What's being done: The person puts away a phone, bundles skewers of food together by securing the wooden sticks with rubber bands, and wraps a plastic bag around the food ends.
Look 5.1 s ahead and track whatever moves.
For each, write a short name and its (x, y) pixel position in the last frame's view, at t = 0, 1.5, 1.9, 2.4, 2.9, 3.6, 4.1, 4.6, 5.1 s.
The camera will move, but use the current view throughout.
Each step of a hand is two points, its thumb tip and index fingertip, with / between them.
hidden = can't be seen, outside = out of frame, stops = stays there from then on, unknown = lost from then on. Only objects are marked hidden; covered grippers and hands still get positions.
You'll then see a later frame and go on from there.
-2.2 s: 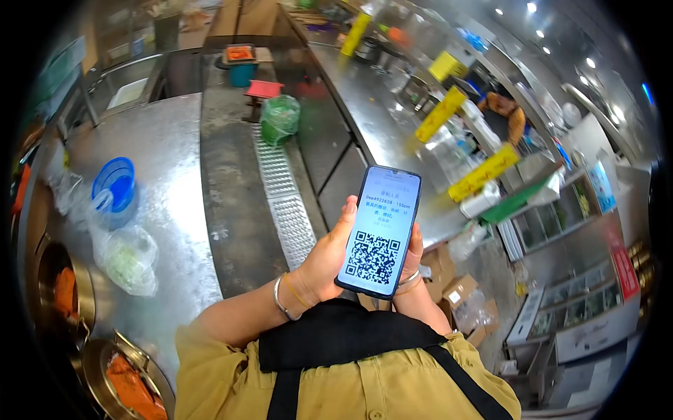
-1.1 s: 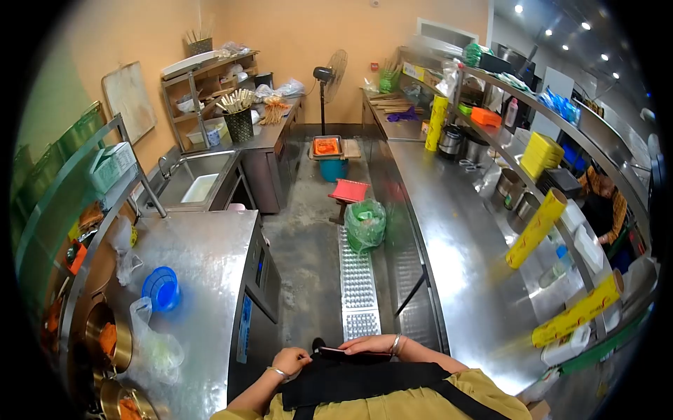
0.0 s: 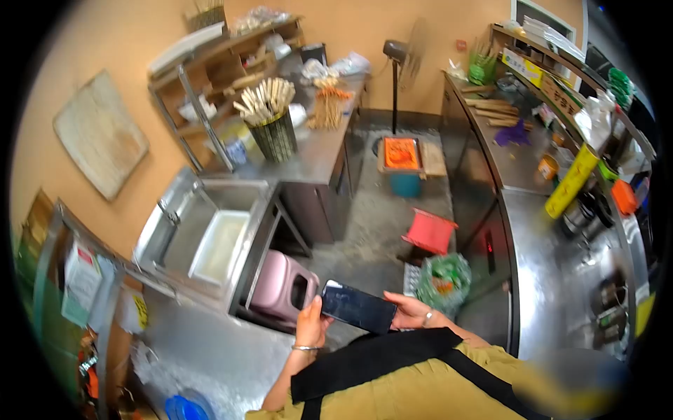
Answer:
black smartphone: (357, 308) (259, 52) (241, 62) hidden hidden hidden hidden hidden hidden
left hand: (316, 298)/(328, 300) (293, 198)/(297, 201) (290, 154)/(292, 157) (306, 146)/(308, 149) (318, 116)/(316, 117) (307, 114)/(306, 113) (321, 109)/(313, 114) (324, 114)/(315, 122) (325, 107)/(324, 116)
right hand: (385, 293)/(371, 303) (266, 46)/(264, 48) (243, 61)/(244, 62) (347, 98)/(345, 100) (346, 106)/(345, 107) (340, 107)/(341, 109) (336, 110)/(336, 111) (330, 113)/(329, 115) (328, 110)/(326, 111)

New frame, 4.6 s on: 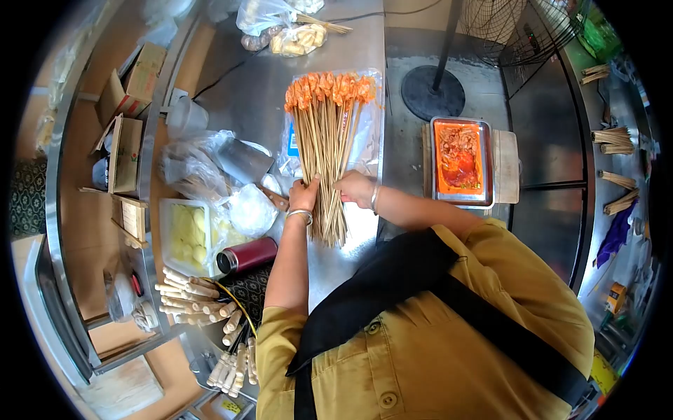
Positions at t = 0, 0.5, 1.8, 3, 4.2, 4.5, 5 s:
bunch of orange meat skewers: (336, 152) (334, 151) (334, 150) (336, 149) (341, 144) (345, 141) (348, 140)
left hand: (317, 175)/(303, 182) (315, 176)/(320, 181) (334, 187)/(302, 167) (328, 181)/(317, 170) (322, 174)/(326, 166) (321, 173)/(323, 165) (324, 174)/(327, 169)
right hand: (331, 187)/(328, 184) (324, 184)/(319, 179) (331, 176)/(331, 174) (320, 167)/(321, 165) (317, 157)/(335, 152) (325, 155)/(341, 149) (330, 155)/(348, 147)

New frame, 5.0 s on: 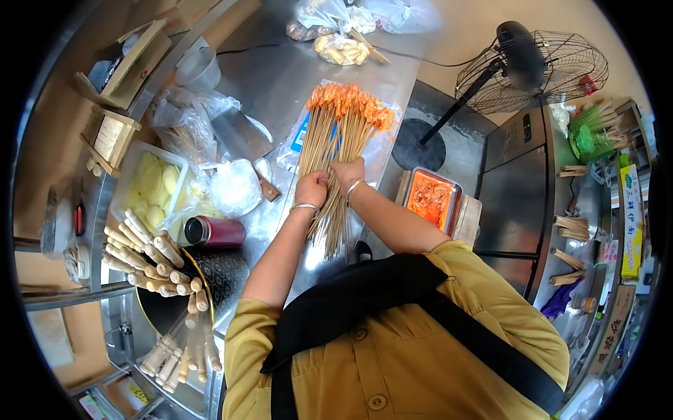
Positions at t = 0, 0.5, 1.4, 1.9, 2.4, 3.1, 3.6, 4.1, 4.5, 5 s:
bunch of orange meat skewers: (348, 157) (353, 159) (357, 159) (358, 157) (361, 155) (365, 152) (366, 151) (368, 144) (367, 145) (368, 137)
left hand: (324, 179)/(327, 176) (324, 173)/(327, 167) (327, 176)/(330, 169) (334, 176)/(336, 173) (325, 172)/(327, 169) (361, 190)/(342, 166) (366, 204)/(347, 168) (357, 208)/(347, 193) (369, 214)/(366, 211) (374, 204)/(369, 206)
right hand: (334, 164)/(351, 163) (338, 162)/(350, 159) (341, 165)/(348, 159) (343, 165)/(350, 156) (347, 165)/(354, 158) (351, 160)/(356, 151) (350, 156)/(359, 146) (351, 144)/(356, 142) (352, 151)/(355, 153) (344, 146)/(347, 145)

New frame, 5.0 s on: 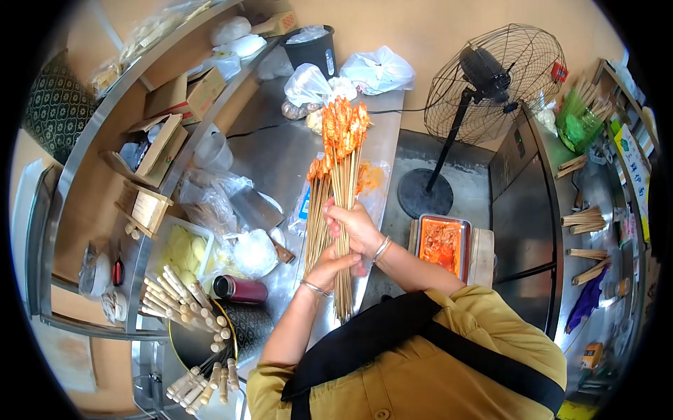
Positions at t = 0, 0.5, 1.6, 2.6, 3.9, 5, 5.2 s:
bunch of orange meat skewers: (344, 196) (314, 195) (312, 201) (310, 201) (320, 220) (335, 218) (340, 202)
left hand: (359, 249)/(356, 252) (342, 249)/(337, 251) (350, 256)/(342, 259) (340, 248)/(336, 253) (353, 255)/(346, 238) (353, 246)/(351, 237) (355, 248)/(352, 240)
right hand: (326, 207)/(329, 206) (329, 195)/(334, 189) (314, 212)/(321, 211) (316, 196)/(323, 186) (314, 255)/(312, 238) (325, 246)/(323, 234) (328, 237)/(331, 236)

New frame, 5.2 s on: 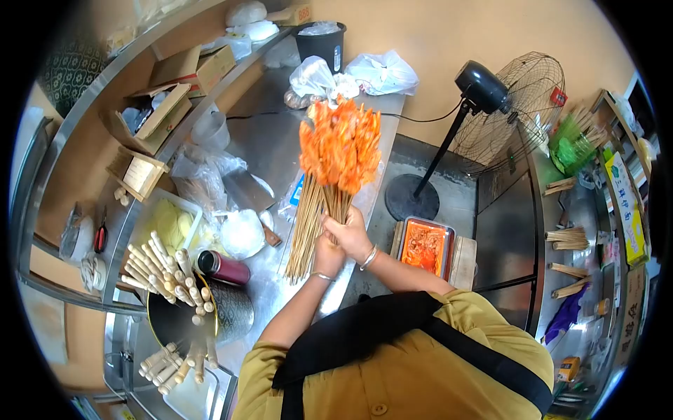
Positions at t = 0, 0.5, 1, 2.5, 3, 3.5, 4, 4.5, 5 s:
bunch of orange meat skewers: (338, 187) (343, 200) (347, 208) (264, 187) (249, 206) (249, 207) (254, 202) stops
left hand: (346, 234)/(344, 226) (348, 254)/(343, 252) (354, 261)/(348, 263) (289, 212)/(286, 222) (281, 240)/(277, 247) (284, 239)/(279, 249) (289, 236)/(284, 242) stops
right hand: (323, 218)/(326, 217) (328, 202)/(327, 205) (329, 211)/(331, 215) (332, 216)/(332, 213) (319, 222)/(325, 224) (317, 215)/(322, 218) (322, 211)/(322, 212) (315, 206)/(321, 213) (316, 211)/(319, 214)

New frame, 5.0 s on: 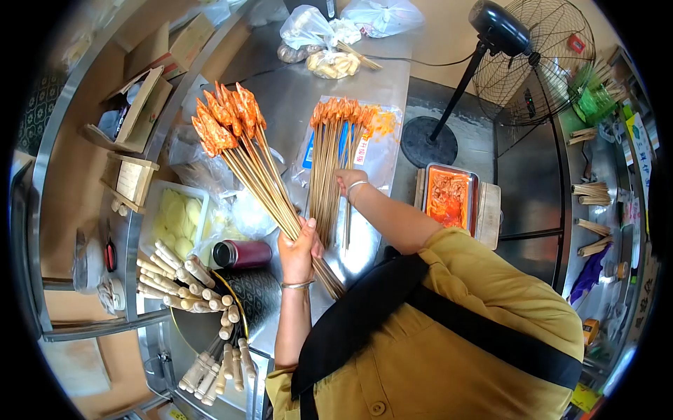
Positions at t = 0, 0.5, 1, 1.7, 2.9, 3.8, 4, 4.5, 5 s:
bunch of orange meat skewers: (264, 186) (270, 184) (266, 187) (268, 187) (267, 188) (305, 173) (308, 178) (299, 171) (301, 166)
left hand: (312, 219)/(306, 230) (318, 218)/(311, 226) (315, 220)/(308, 231) (316, 220)/(308, 228) (318, 222)/(309, 229) (328, 207)/(327, 201) (332, 211)/(330, 204) (329, 210)/(323, 205) (329, 209)/(316, 196)
right hand: (333, 172)/(337, 176) (342, 164)/(345, 168) (343, 171)/(346, 177) (343, 168)/(350, 172) (352, 160)/(357, 163) (324, 176)/(320, 182) (323, 180)/(318, 185) (318, 189)/(321, 174) (320, 183)/(321, 157)

